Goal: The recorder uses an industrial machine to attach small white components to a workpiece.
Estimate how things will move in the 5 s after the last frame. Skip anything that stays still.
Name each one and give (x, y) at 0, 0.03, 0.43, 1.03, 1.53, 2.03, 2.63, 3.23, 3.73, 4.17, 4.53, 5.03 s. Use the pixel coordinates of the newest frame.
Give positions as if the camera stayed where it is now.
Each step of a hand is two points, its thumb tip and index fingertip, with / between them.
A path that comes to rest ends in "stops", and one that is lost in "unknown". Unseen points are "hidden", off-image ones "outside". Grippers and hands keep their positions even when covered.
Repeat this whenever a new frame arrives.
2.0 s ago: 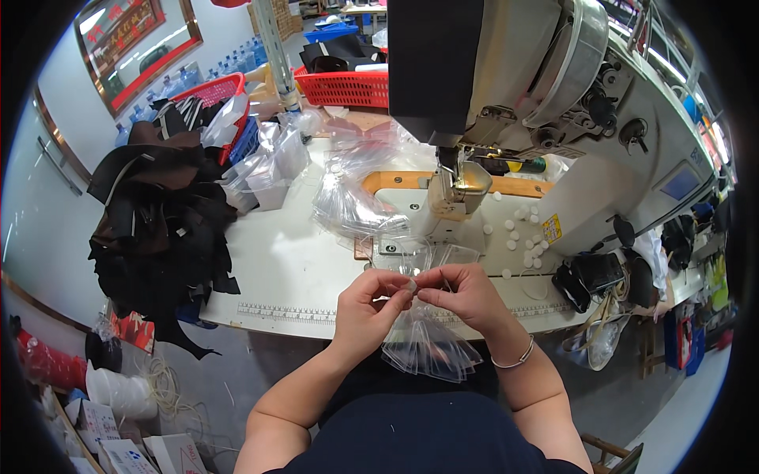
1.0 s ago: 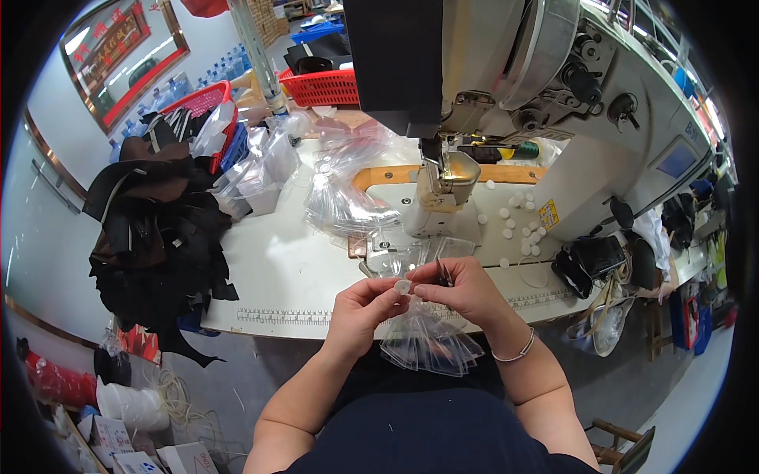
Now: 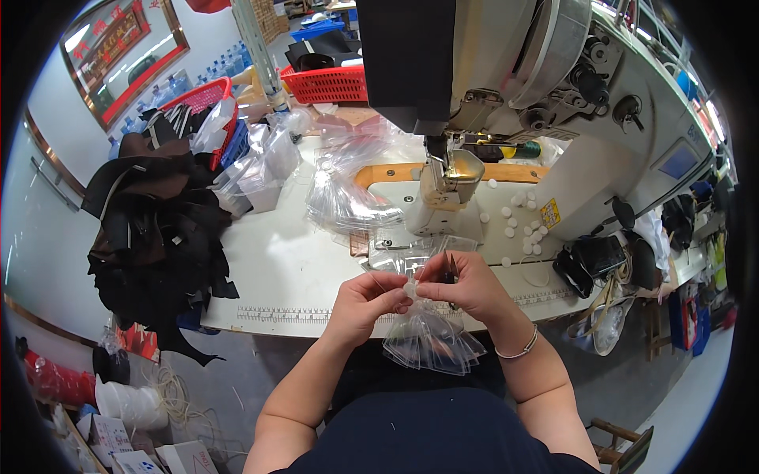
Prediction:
small thread snips: (452, 269) (452, 269) (454, 268) (450, 271) (448, 274) (444, 269) hidden hidden (515, 205) (514, 226) stops
clear plastic workpiece: (410, 283) (411, 283) (410, 280) (409, 282) (408, 282) (409, 281) (421, 251) (440, 175) stops
small white round tab: (410, 289) (411, 289) (410, 285) (409, 288) (410, 287) (409, 284) (407, 257) hidden hidden hidden hidden hidden
left hand: (400, 293)/(403, 276) (401, 293)/(403, 275) (401, 291)/(401, 277) (402, 292)/(398, 274) (402, 289)/(394, 270) (396, 288)/(399, 275) (396, 261)/(395, 257) (415, 168)/(414, 165) (438, 165)/(438, 140) (434, 170)/(439, 144) (439, 164)/(441, 148) (438, 164)/(440, 151)
right hand: (422, 289)/(423, 279) (422, 290)/(423, 279) (423, 288)/(425, 275) (422, 288)/(423, 277) (423, 290)/(420, 283) (419, 287)/(423, 287) (454, 237)/(455, 222) (500, 180)/(485, 162) (514, 192)/(509, 176) (520, 210)/(510, 193) (520, 214)/(508, 197) (518, 215)/(506, 199)

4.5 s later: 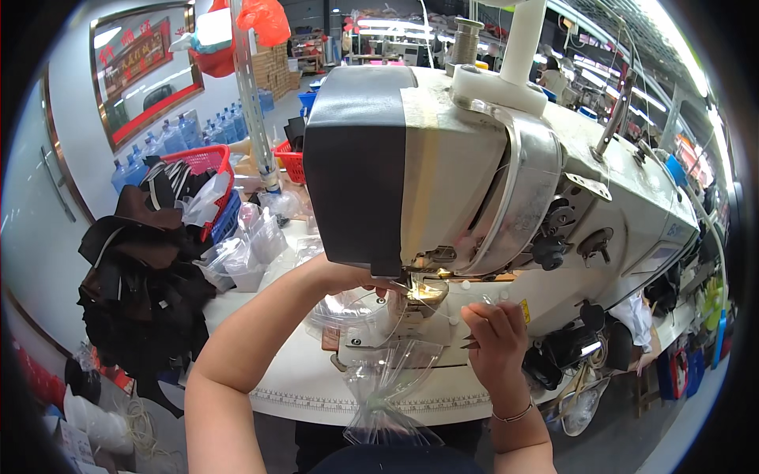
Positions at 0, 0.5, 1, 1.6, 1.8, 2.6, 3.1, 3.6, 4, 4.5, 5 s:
small thread snips: (471, 342) (469, 342) (472, 335) (464, 332) (460, 338) (438, 364) (450, 347) (453, 343) hidden hidden hidden
clear plastic workpiece: (412, 293) (411, 291) (411, 292) (409, 298) (408, 299) (409, 303) (410, 305) (411, 301) (405, 299) (406, 294) (307, 360)
left hand: (405, 283)/(410, 263) (404, 283)/(409, 267) (399, 282)/(402, 267) (397, 288)/(400, 287) (397, 292)/(400, 286) (399, 290)/(391, 280) (398, 288)/(391, 278) (395, 284)/(399, 278) (400, 288)/(405, 281) (394, 288)/(398, 282) (293, 356)/(291, 347)
right hand: (482, 326)/(470, 314) (480, 328)/(467, 315) (481, 322)/(471, 307) (446, 324)/(452, 315) (412, 340)/(405, 336) (425, 341)/(415, 340) (436, 333)/(427, 334) (431, 335)/(424, 337) (659, 301)/(665, 294) (694, 243)/(686, 243) (545, 353)/(544, 340)

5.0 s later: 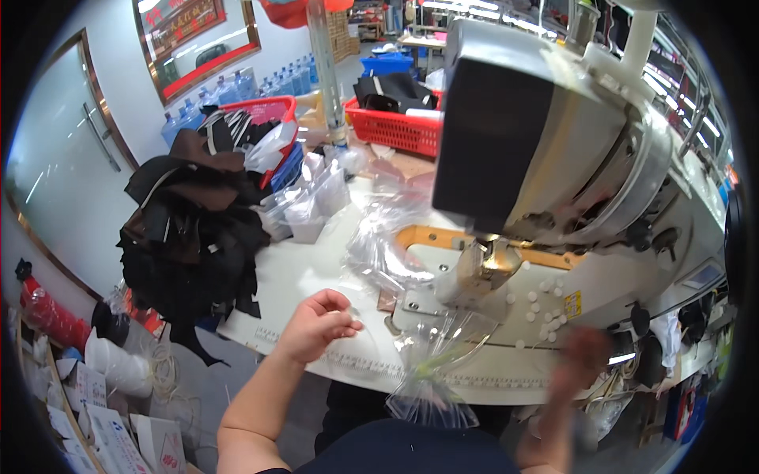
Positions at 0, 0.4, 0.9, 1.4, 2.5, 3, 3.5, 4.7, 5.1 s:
small thread snips: hidden (432, 342) (439, 350) (439, 337) hidden (421, 354) (425, 353) (433, 355) (424, 355)
clear plastic workpiece: (358, 320) (381, 341) (388, 344) (381, 347) (379, 346) (387, 352) stops
small white round tab: (355, 314) (376, 342) (380, 343) (372, 348) (372, 346) (386, 356) stops
left hand: (344, 315)/(343, 305) (368, 343)/(364, 335) (372, 346)/(368, 337) (366, 351)/(363, 344) (365, 348)/(362, 339) (380, 361)/(375, 352) (383, 359)/(379, 350) stops
right hand: (589, 345)/(589, 332) (433, 310)/(425, 303) (454, 308)/(447, 302) (452, 294)/(443, 295) (412, 355)/(406, 352) (397, 360)/(391, 358) (401, 356)/(397, 359) (413, 357)/(399, 354) (399, 364)/(397, 358)

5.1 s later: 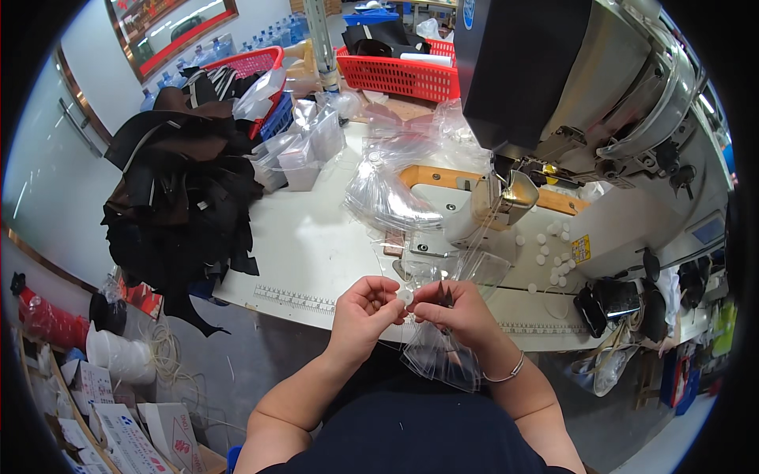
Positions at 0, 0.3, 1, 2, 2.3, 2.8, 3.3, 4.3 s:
small thread snips: (445, 299) (445, 298) (573, 273) hidden hidden hidden (534, 257) hidden
clear plastic workpiece: (406, 294) (410, 290) (472, 185) (495, 200) (496, 200) (497, 200) (494, 203) (502, 198)
left hand: (401, 302)/(397, 288) (403, 300)/(400, 289) (459, 163)/(457, 169) (480, 189)/(482, 187) (480, 190)/(483, 186) (481, 189)/(484, 191) stops
right hand: (419, 309)/(415, 303) (415, 303)/(416, 302) (596, 240)/(587, 247) (526, 228)/(518, 200) (529, 222)/(519, 197) (528, 199)/(516, 185) (518, 233)/(526, 211) (537, 215)/(525, 197)

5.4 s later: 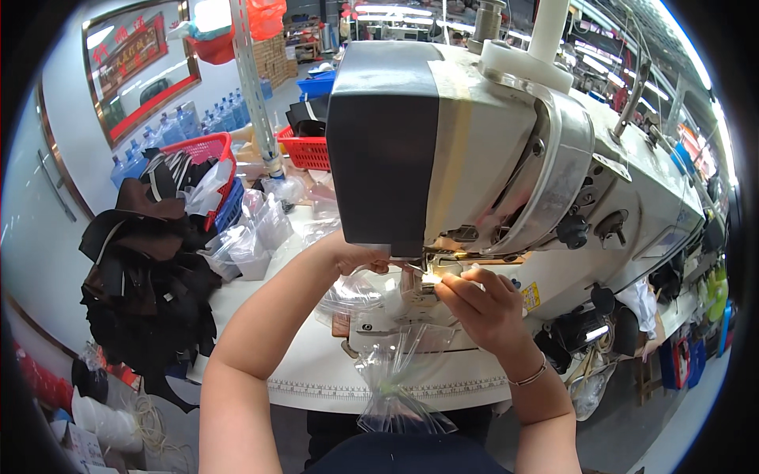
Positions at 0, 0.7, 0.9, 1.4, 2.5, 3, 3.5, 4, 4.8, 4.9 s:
small thread snips: hidden hidden hidden hidden (502, 301) (439, 287) (432, 274) (484, 305) (487, 283) (487, 282)
left hand: (413, 258)/(420, 243) (407, 263)/(409, 258) (410, 266)/(411, 268) (407, 272)/(406, 275) (407, 284)/(398, 261) (404, 287)/(407, 273) (400, 282)/(402, 272) (397, 274)/(408, 271) (397, 287)/(414, 276) (397, 288)/(416, 276)
right hand: (458, 299)/(450, 288) (463, 283)/(455, 274) (463, 280)/(458, 271) (420, 320)/(415, 321) (494, 303)/(498, 275) (449, 302)/(458, 287) (439, 288)/(454, 291) (477, 280)/(470, 282) (481, 255)/(484, 259) (480, 253)/(484, 255)

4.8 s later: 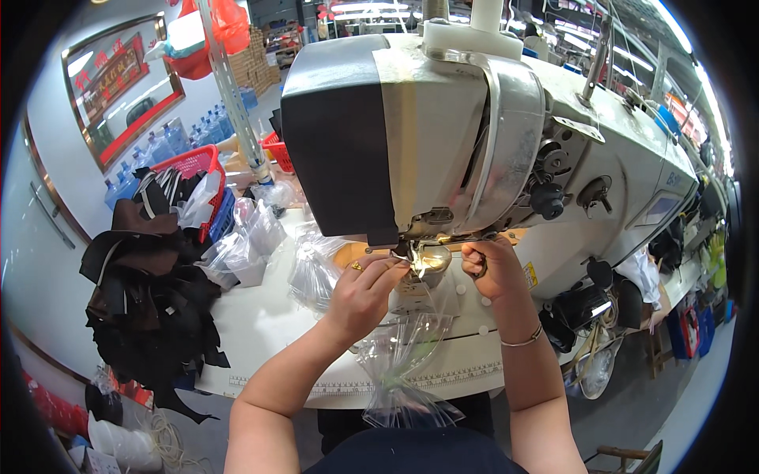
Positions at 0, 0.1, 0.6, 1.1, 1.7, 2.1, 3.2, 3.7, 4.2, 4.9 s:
small thread snips: (479, 268) (480, 267) hidden hidden (459, 307) (478, 278) (490, 242) (496, 293) (395, 378) (367, 354)
clear plastic workpiece: (416, 269) (418, 269) (416, 267) (418, 264) (418, 272) (418, 272) (404, 264) (314, 229) (296, 337) (335, 356)
small white round tab: hidden hidden hidden hidden hidden hidden hidden (313, 226) (302, 345) (339, 361)
left hand: (389, 279)/(403, 267) (389, 280)/(405, 266) (397, 258)/(400, 240) (400, 263)/(396, 261) (398, 265)/(396, 262) (400, 266)/(397, 266) (389, 255)/(390, 253) (303, 232)/(303, 230) (296, 347)/(302, 356) (335, 364)/(335, 371)
right hand: (471, 239)/(474, 244) (470, 238)/(474, 240) (443, 296)/(435, 282) (462, 271)/(452, 263) (433, 309)/(433, 304) (455, 287)/(452, 287) (467, 247)/(470, 248) (477, 301)/(476, 308) (382, 387)/(384, 335) (365, 363)/(367, 348)

